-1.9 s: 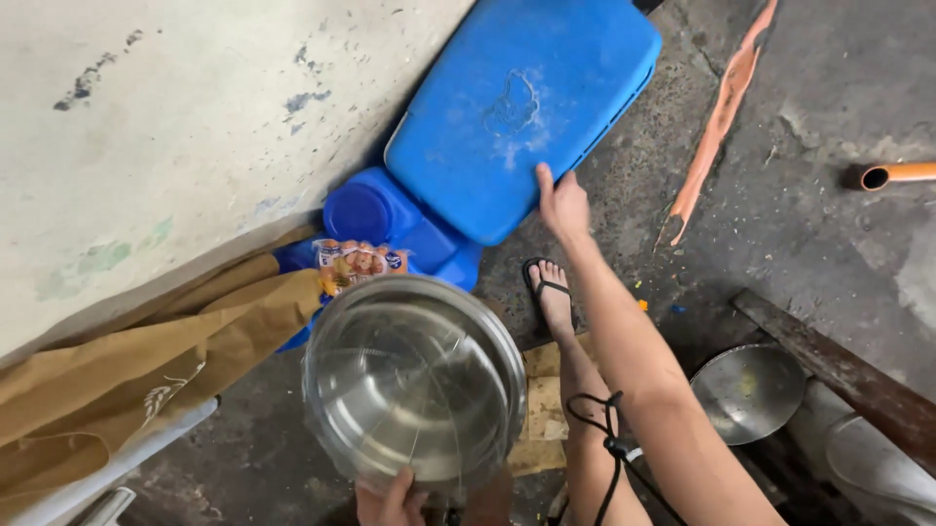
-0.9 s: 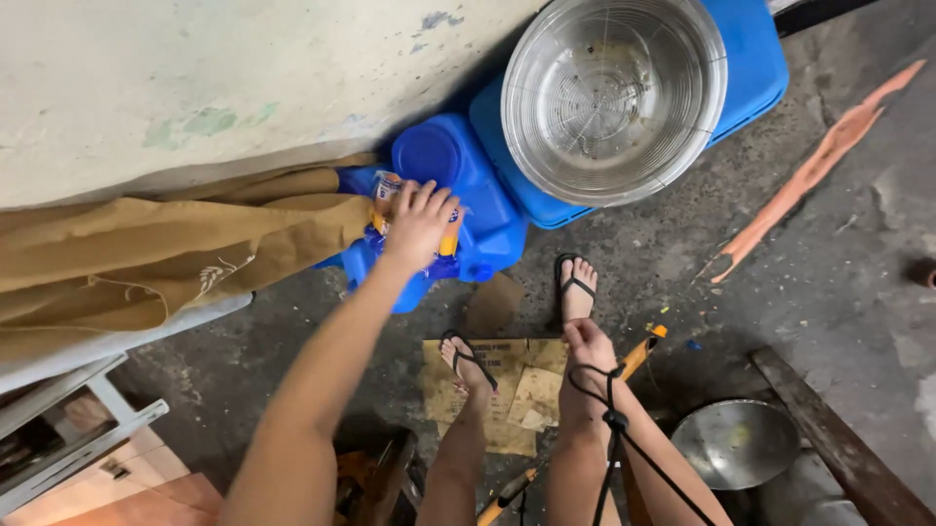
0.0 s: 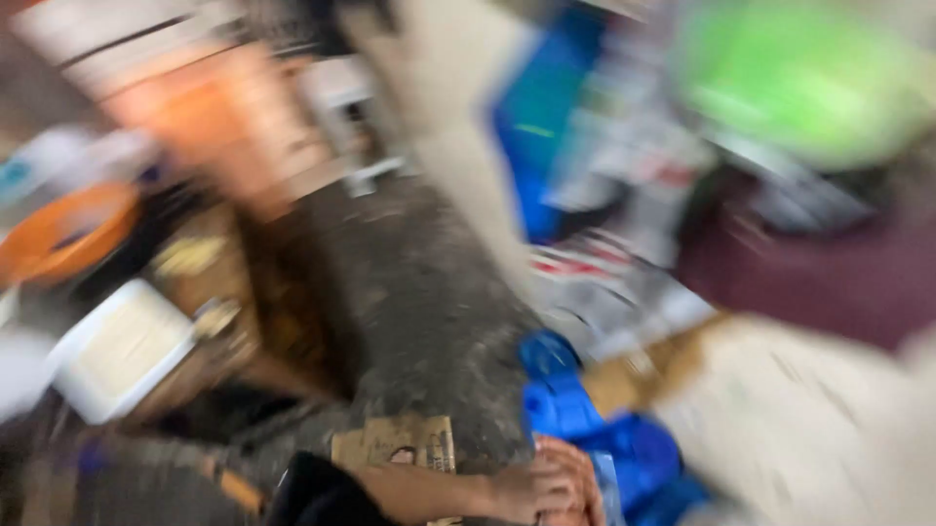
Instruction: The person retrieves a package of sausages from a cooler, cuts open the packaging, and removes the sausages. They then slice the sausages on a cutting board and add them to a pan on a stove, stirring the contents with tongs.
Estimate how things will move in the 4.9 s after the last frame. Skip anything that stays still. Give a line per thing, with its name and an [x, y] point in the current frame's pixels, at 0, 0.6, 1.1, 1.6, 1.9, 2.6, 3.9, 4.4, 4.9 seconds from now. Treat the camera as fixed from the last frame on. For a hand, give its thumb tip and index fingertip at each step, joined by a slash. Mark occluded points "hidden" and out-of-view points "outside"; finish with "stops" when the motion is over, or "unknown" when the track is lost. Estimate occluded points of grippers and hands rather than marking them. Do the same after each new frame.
blue and clear sausage package: [573, 482] [302, 414] [111, 412] [96, 380] [90, 413] outside hidden [20, 295] [173, 269]
orange-handled scissors: hidden hidden hidden hidden outside outside [179, 342] [301, 294] [193, 216]
left hand: [567, 513]/[570, 510] [278, 422]/[281, 399] [70, 415]/[75, 418] [37, 405]/[27, 393] outside outside unknown
right hand: [590, 469]/[561, 450] [310, 434]/[328, 424] [102, 405]/[97, 404] [107, 362]/[88, 378] [54, 385]/[73, 389] outside [174, 353]/[166, 348] [287, 282]/[280, 292] [170, 221]/[170, 224]

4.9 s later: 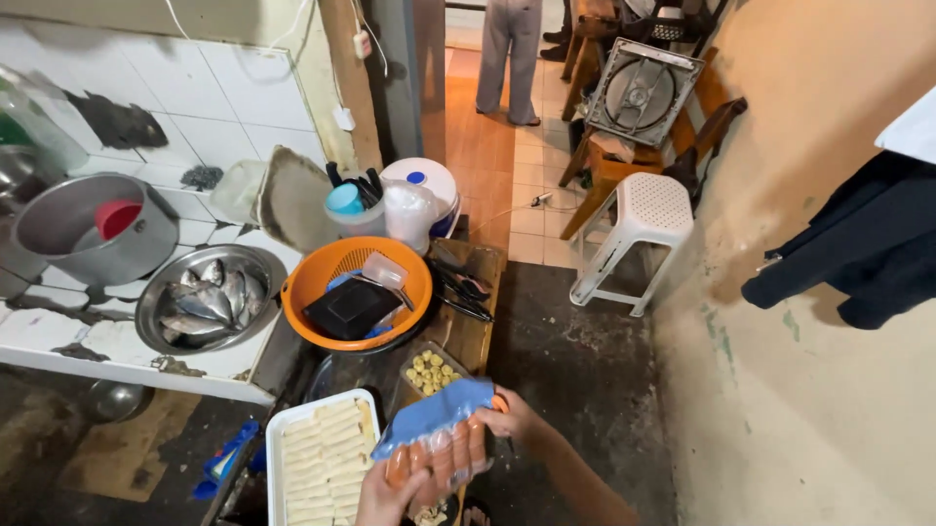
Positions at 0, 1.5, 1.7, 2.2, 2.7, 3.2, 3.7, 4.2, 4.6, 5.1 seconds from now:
blue and clear sausage package: [436, 435] [433, 419] [433, 415] [431, 426] stops
orange-handled scissors: [497, 403] [571, 437] [617, 457] [587, 464] [555, 447] [546, 475] [515, 432] [511, 426] [504, 437] [502, 440]
left hand: [428, 472]/[411, 461] [473, 445]/[473, 415] [469, 428]/[474, 422] [468, 440]/[467, 425] [470, 424]/[473, 419] [472, 421]/[468, 416] [474, 417]/[471, 416] [472, 420]/[471, 419] [470, 428]/[468, 421] [470, 434]/[469, 424]
right hand: [478, 409]/[474, 405] [564, 442]/[563, 441] [609, 457]/[610, 473] [603, 465]/[596, 463] [589, 444]/[567, 447] [540, 484]/[536, 457] [531, 456]/[511, 414] [528, 454]/[509, 418] [512, 456]/[506, 432] [510, 469]/[492, 412]

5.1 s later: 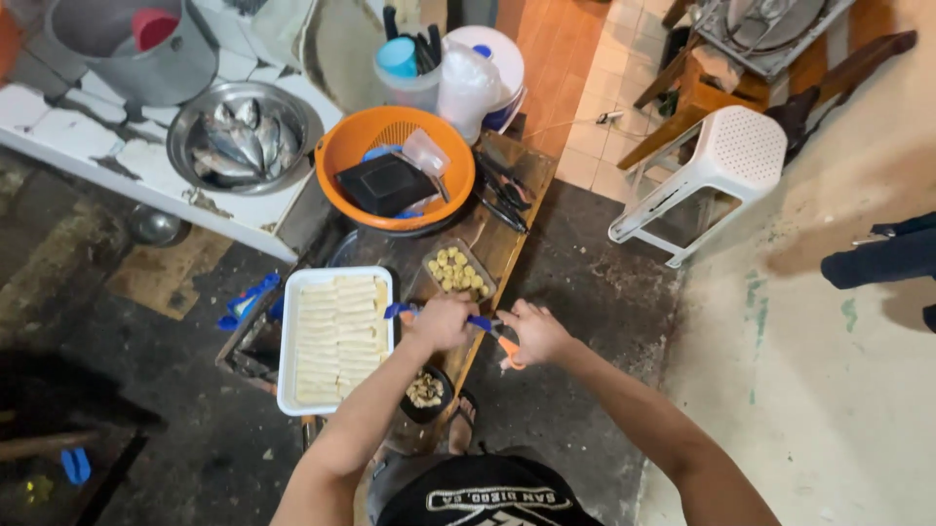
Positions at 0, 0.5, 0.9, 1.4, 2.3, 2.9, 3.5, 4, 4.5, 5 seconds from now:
blue and clear sausage package: [431, 316] [426, 320] [433, 321] [438, 324] [436, 321] [429, 318] [427, 312] [430, 303] [423, 301] [420, 300]
orange-handled scissors: [503, 342] [503, 339] [502, 343] [499, 339] [490, 330] [481, 331] [476, 331] [494, 313] [492, 241] [484, 245]
left hand: [473, 328]/[474, 319] [475, 323]/[477, 319] [474, 323]/[481, 321] [476, 314]/[475, 310] [464, 307]/[464, 311] [460, 302]/[457, 307] [452, 299]/[453, 306] [442, 289]/[446, 301] [437, 288]/[441, 298] [430, 285]/[432, 290]
right hand: [504, 369]/[500, 314] [504, 366]/[502, 319] [501, 375]/[497, 315] [500, 364]/[491, 316] [498, 351]/[489, 310] [483, 353]/[479, 311] [484, 358]/[478, 310] [498, 332]/[495, 307] [490, 251]/[500, 235] [463, 299]/[455, 303]

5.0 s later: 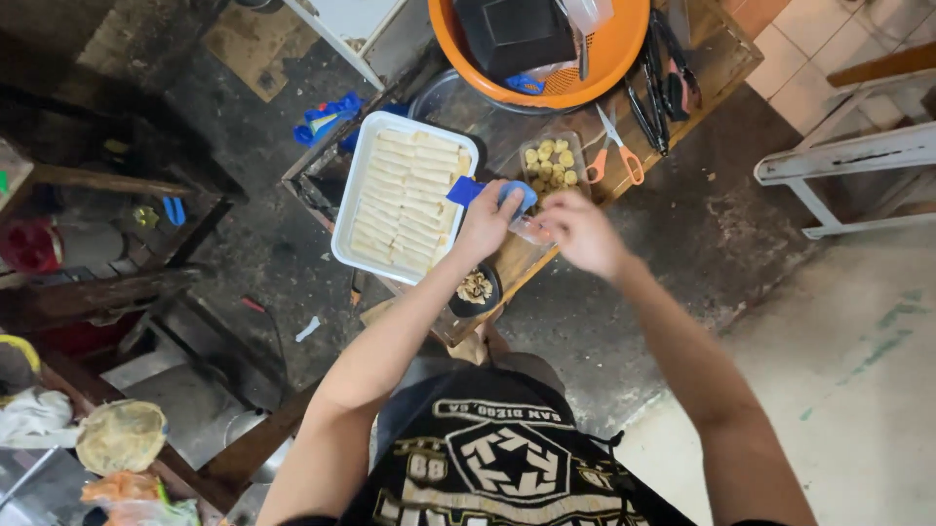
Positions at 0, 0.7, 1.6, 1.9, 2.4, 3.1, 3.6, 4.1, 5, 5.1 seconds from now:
pair of sausages: hidden hidden [525, 222] [613, 211] hidden hidden [537, 220] [574, 271] [469, 278] [450, 282]
left hand: [518, 192]/[518, 197] [532, 216]/[528, 215] [495, 225]/[505, 196] [494, 224]/[506, 198] [496, 233]/[506, 204] [499, 229]/[507, 202] [508, 218]/[511, 188] [509, 193]/[515, 178] [460, 281]/[455, 283] [453, 286]/[447, 281]
right hand: [549, 218]/[539, 219] [529, 240]/[541, 234] [526, 224]/[529, 214] [648, 204]/[639, 184] [508, 240]/[515, 243] [505, 231]/[524, 236] [549, 225]/[560, 210] [592, 254]/[590, 251] [485, 259]/[491, 244] [457, 261]/[465, 249]

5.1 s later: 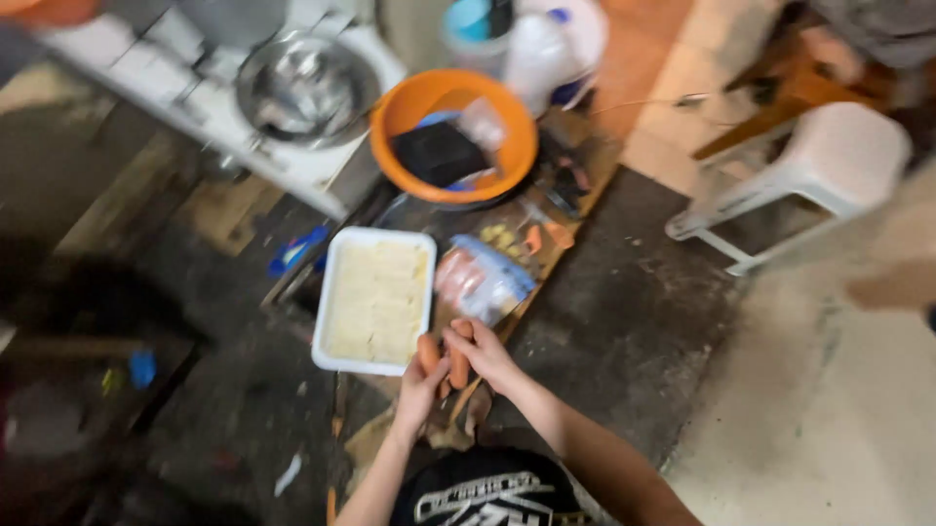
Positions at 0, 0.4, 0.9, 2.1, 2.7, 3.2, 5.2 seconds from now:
blue and clear sausage package: [483, 279] [483, 279] [483, 279] [695, 325] outside outside hidden
pair of sausages: [445, 355] [401, 376] [357, 395] [511, 347] outside outside outside
left hand: [448, 359]/[442, 357] [404, 373]/[404, 365] [365, 395]/[363, 386] [517, 367]/[517, 343] outside outside outside
right hand: [448, 332]/[453, 323] [445, 330]/[441, 325] [553, 242]/[557, 241] [703, 373]/[711, 354] outside outside outside

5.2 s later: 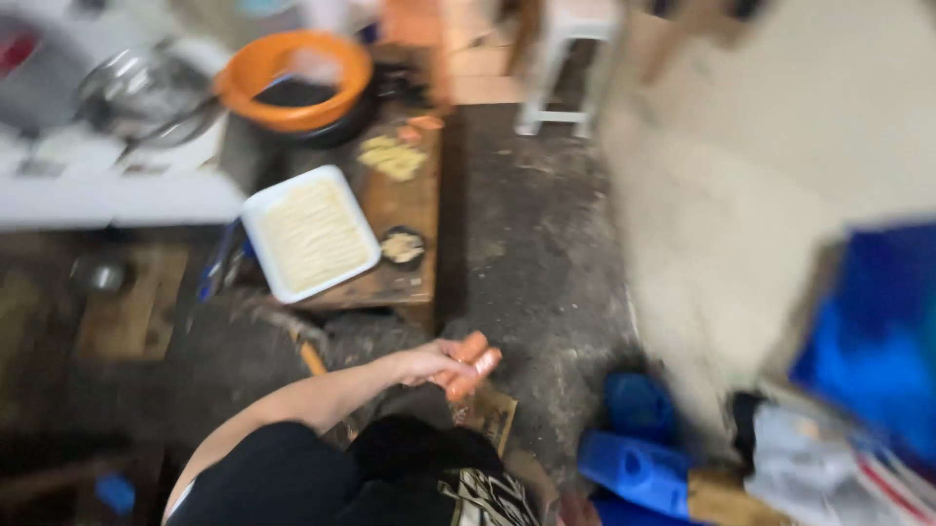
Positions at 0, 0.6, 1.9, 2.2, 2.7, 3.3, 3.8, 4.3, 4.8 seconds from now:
pair of sausages: [471, 365] [324, 342] [367, 286] [368, 296] [310, 286] [279, 287] [293, 308] [295, 329] [376, 307]
white tray of spring rolls: [310, 234] [310, 234] [310, 234] [310, 234] [310, 234] [321, 236] [286, 254] [269, 269] [269, 269]
black-handled knife: hidden hidden hidden [381, 71] [359, 126] [327, 207] [263, 208] [261, 204] [371, 211]
left hand: [474, 377]/[484, 361] [332, 337]/[332, 333] [369, 276]/[371, 289] [369, 287]/[376, 296] [311, 271]/[302, 290] [282, 280]/[277, 287] [296, 298]/[281, 312] [308, 317]/[292, 330] [378, 296]/[370, 311]
right hand: [559, 487]/[563, 466] [461, 194]/[462, 197] [392, 80]/[406, 78] [405, 82]/[410, 70] [435, 98]/[453, 105] [342, 223]/[346, 214] [283, 215]/[285, 209] [296, 208]/[309, 202] [396, 221]/[393, 217]

